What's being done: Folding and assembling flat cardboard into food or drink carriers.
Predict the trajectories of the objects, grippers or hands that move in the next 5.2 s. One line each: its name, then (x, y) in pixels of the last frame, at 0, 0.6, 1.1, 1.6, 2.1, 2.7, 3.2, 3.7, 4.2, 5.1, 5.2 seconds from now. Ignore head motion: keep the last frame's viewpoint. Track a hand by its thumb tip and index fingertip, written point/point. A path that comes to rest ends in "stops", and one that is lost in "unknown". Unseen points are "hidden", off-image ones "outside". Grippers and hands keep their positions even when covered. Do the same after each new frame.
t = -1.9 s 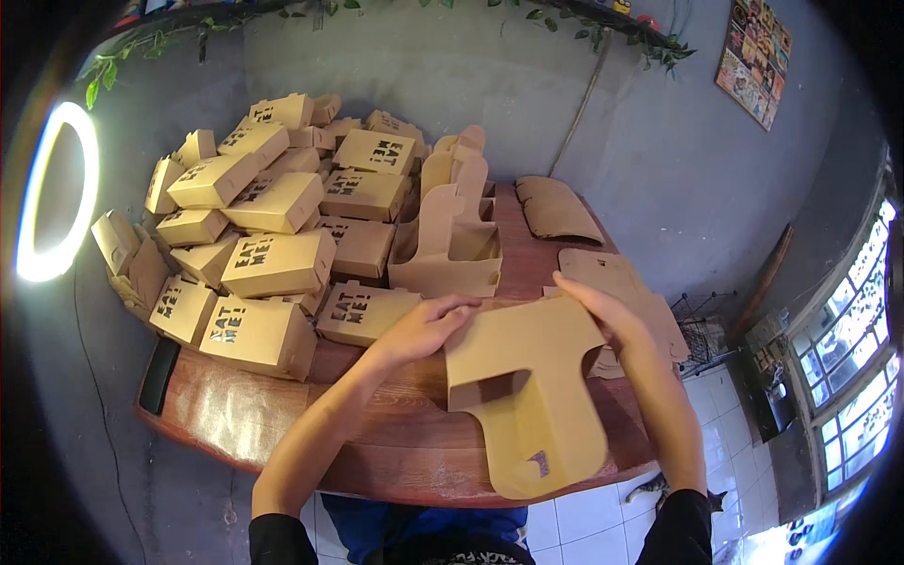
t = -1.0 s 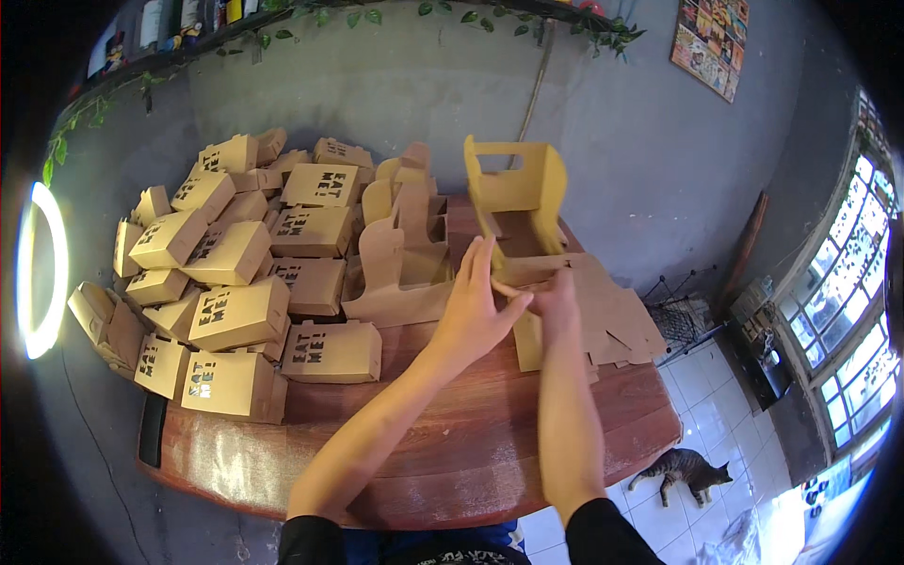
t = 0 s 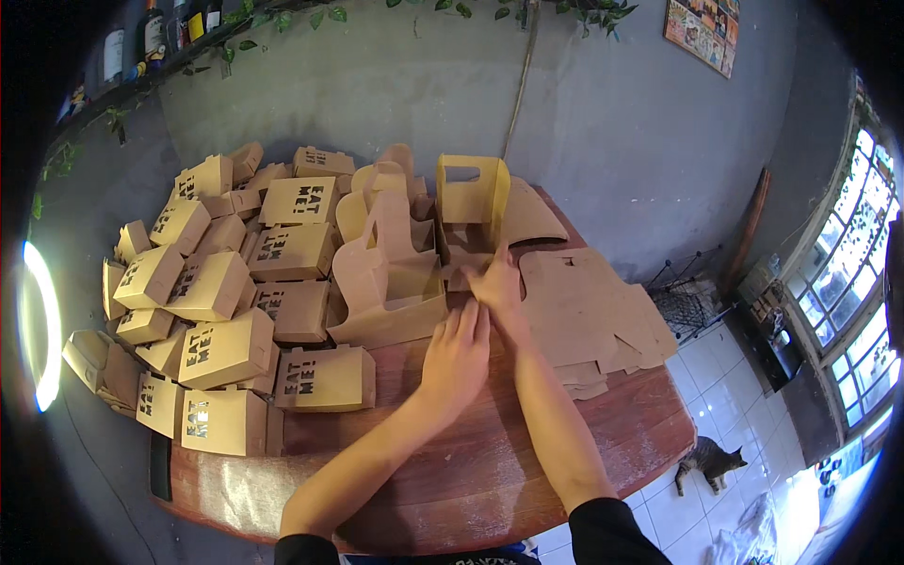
brown cardboard carrier with handle: (470, 226) (446, 179) (449, 165) (438, 169) stops
brown fold-up cardboard carrier: (586, 314) (586, 314) (586, 314) (586, 314) (574, 318) (539, 354) (552, 372) (485, 474) (477, 483) (469, 479) (470, 479)
brown fold-up cardboard carrier blank: hidden hidden hidden hidden hidden (586, 309) (586, 309) (594, 325) (604, 291) (615, 268) (621, 257)
left hand: (480, 340)/(481, 318) (477, 408)/(480, 386) (479, 410)/(484, 387) (477, 404)/(482, 384) (478, 401)/(481, 383) (481, 379)/(471, 344) (483, 377)/(468, 346) (427, 451)/(437, 418) (414, 461)/(426, 433) stops
right hand: (473, 266)/(506, 237) (448, 225)/(485, 190) (445, 212)/(484, 180) (509, 306)/(504, 263) (515, 389)/(522, 323) (576, 342)/(594, 309) (621, 316)/(614, 302) (641, 323)/(655, 315) (674, 296)/(682, 283) (680, 284)/(674, 286) (682, 286)/(676, 287)

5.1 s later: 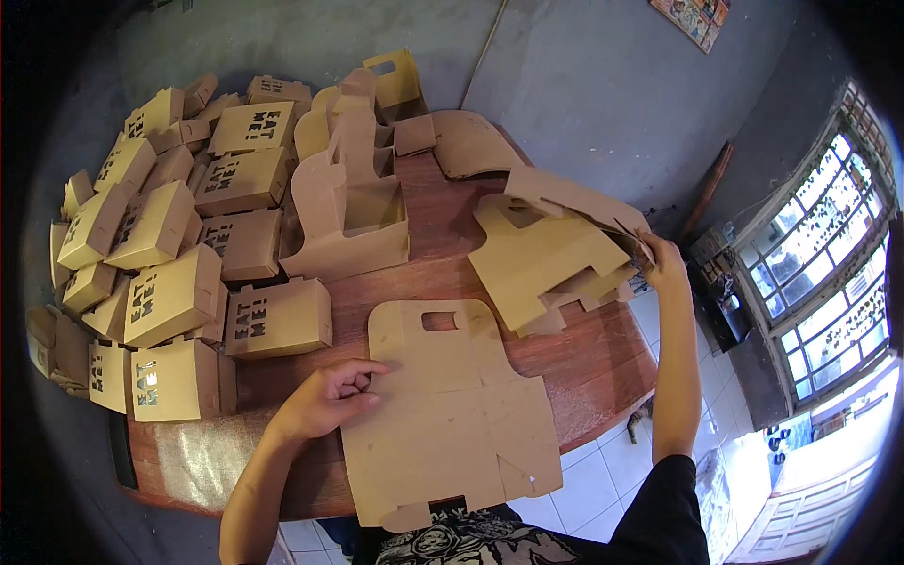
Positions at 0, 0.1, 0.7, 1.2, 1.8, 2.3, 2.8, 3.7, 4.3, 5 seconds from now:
brown fold-up cardboard carrier: (446, 417) (448, 416) (436, 405) (437, 402) (381, 429) (469, 411) (408, 423) (335, 402) (422, 399) (440, 445)
brown fold-up cardboard carrier blank: (579, 205) (586, 195) (538, 237) (536, 240) (527, 231) stops
left hand: (379, 404)/(388, 373) (380, 403)/(389, 372) (365, 384)/(369, 361) (360, 379)/(364, 361) (322, 312)/(348, 306) (346, 337)/(331, 262) (335, 336)/(306, 367) (166, 308)/(186, 289) (396, 348)/(401, 288) (371, 405)/(371, 404)
right hand: (642, 229)/(634, 231) (643, 231)/(637, 232) (603, 270)/(604, 270) (592, 278)/(610, 266) (484, 523)/(409, 393) (530, 359)/(491, 268) (445, 355)/(441, 301) (538, 309)/(509, 266) (526, 299)/(505, 238) (485, 347)/(414, 319)

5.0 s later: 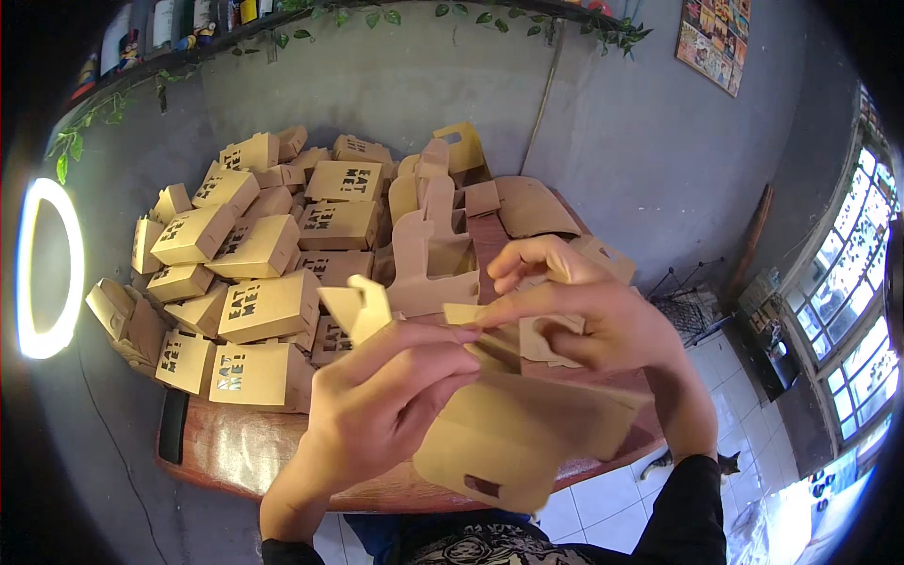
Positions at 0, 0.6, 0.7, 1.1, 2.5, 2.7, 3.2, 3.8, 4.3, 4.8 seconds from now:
brown fold-up cardboard carrier: (501, 395) (455, 412) (447, 422) (455, 402) (504, 373) (516, 369) (439, 361) (346, 390) (349, 375) (346, 374)
left hand: (459, 369)/(464, 357) (363, 362)/(364, 316) (370, 346)/(370, 306) (413, 388)/(411, 371) (540, 504)/(508, 417) (572, 521)/(532, 423) (448, 403)/(438, 390) (349, 357)/(370, 379) (336, 382)/(327, 363) (467, 500)/(367, 365)
right hand: (534, 344)/(491, 316) (545, 357)/(527, 358) (546, 366)/(507, 369) (510, 380)/(436, 339) (544, 389)/(523, 346) (547, 357)/(527, 323) (502, 407)/(474, 289) (418, 442)/(381, 372) (415, 418)/(404, 380) (399, 427)/(397, 389)

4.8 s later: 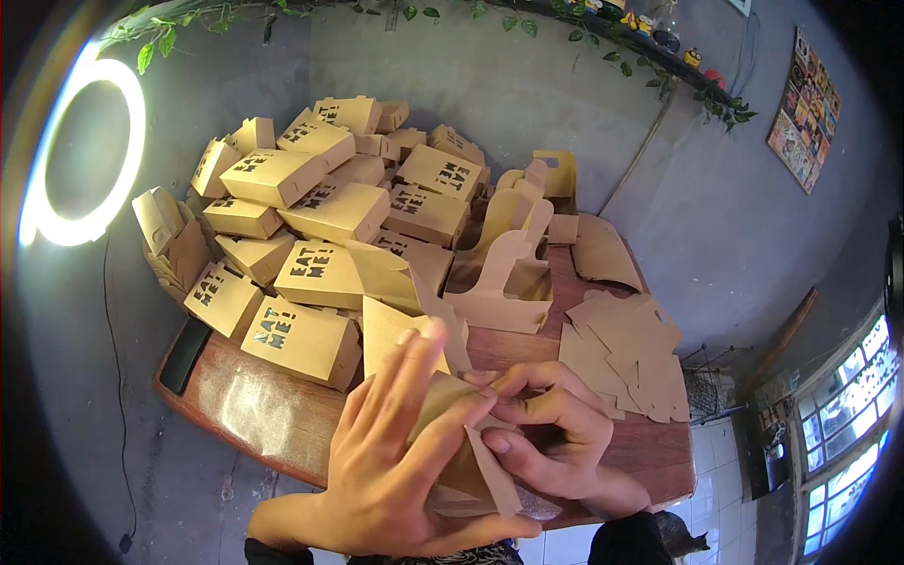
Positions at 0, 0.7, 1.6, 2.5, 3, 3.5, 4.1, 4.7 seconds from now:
brown fold-up cardboard carrier: (438, 381) (445, 368) (476, 394) (484, 425) (498, 420) (489, 417) (509, 443) (523, 442)
left hand: (519, 526)/(478, 382) (456, 493)/(430, 435) (448, 491)/(437, 469) (375, 407)/(407, 409) (389, 412)/(417, 415) (427, 411)/(453, 376) (493, 436)/(520, 385) (476, 437)/(520, 418)
right hand: (474, 444)/(488, 409) (487, 418)/(484, 374) (501, 336)/(479, 287) (571, 367)/(511, 336) (567, 361)/(552, 364) (562, 370)/(550, 368) (564, 406)/(537, 393) (564, 389)/(540, 389)

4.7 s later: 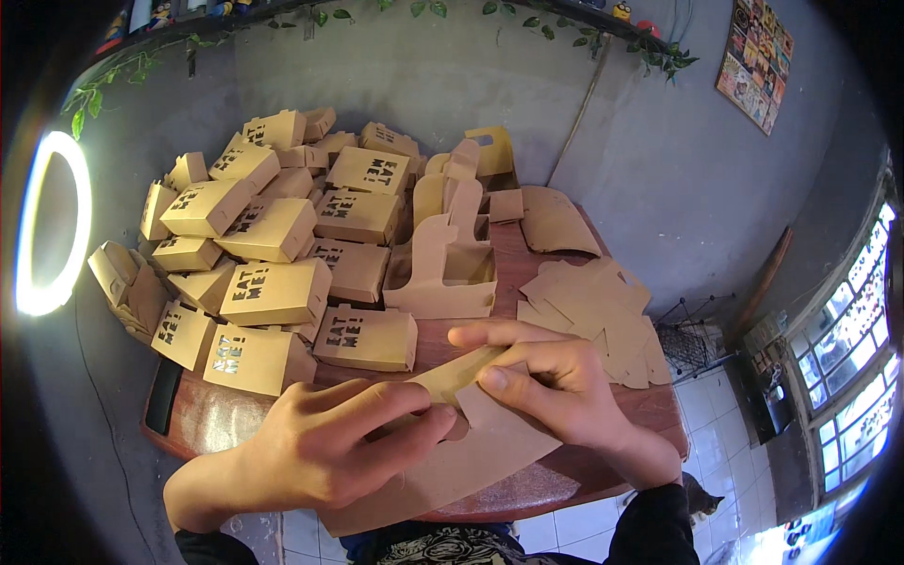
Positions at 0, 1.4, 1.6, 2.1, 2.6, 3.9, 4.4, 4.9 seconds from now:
brown fold-up cardboard carrier: (452, 438) (460, 376) (450, 374) (447, 372) (439, 368) (516, 392) (501, 348) (478, 327)
left hand: (404, 436)/(439, 414) (428, 444)/(444, 344) (427, 467)/(410, 328) (422, 448)/(382, 314) (370, 452)/(372, 300) (414, 353)/(408, 317) (435, 348)/(434, 345) (420, 379)/(404, 333)
right hand: (488, 377)/(468, 380) (516, 432)/(482, 324) (507, 434)/(474, 331) (508, 432)/(491, 350) (526, 422)/(505, 301) (573, 305)/(548, 320) (568, 328)/(548, 334) (539, 312)/(528, 324)

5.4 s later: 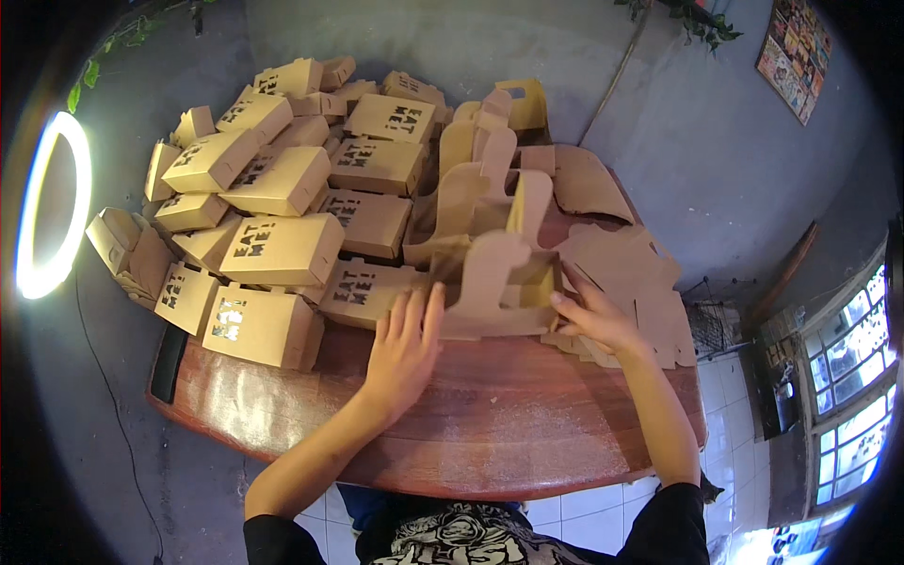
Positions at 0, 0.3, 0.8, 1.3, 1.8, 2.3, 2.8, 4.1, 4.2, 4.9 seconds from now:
brown fold-up cardboard carrier blank: (621, 268) (621, 268) (621, 268) (629, 275) (696, 242) (833, 391) hidden hidden hidden hidden
left hand: (431, 341)/(435, 286) (418, 329)/(426, 277) (432, 352)/(448, 293) (420, 328)/(443, 283) (448, 349)/(474, 320) (682, 405)/(687, 176) (679, 321)/(705, 165) (563, 325)/(594, 247) (566, 324)/(582, 225) (573, 353)/(558, 276)
right hand: (548, 298)/(559, 268) (540, 312)/(557, 255) (587, 328)/(599, 279) (616, 310)/(622, 298) (754, 267)/(753, 256) (761, 402)/(767, 390) (743, 444)/(749, 421) (703, 353)/(686, 343) (707, 354)/(694, 344) (775, 395)/(706, 353)

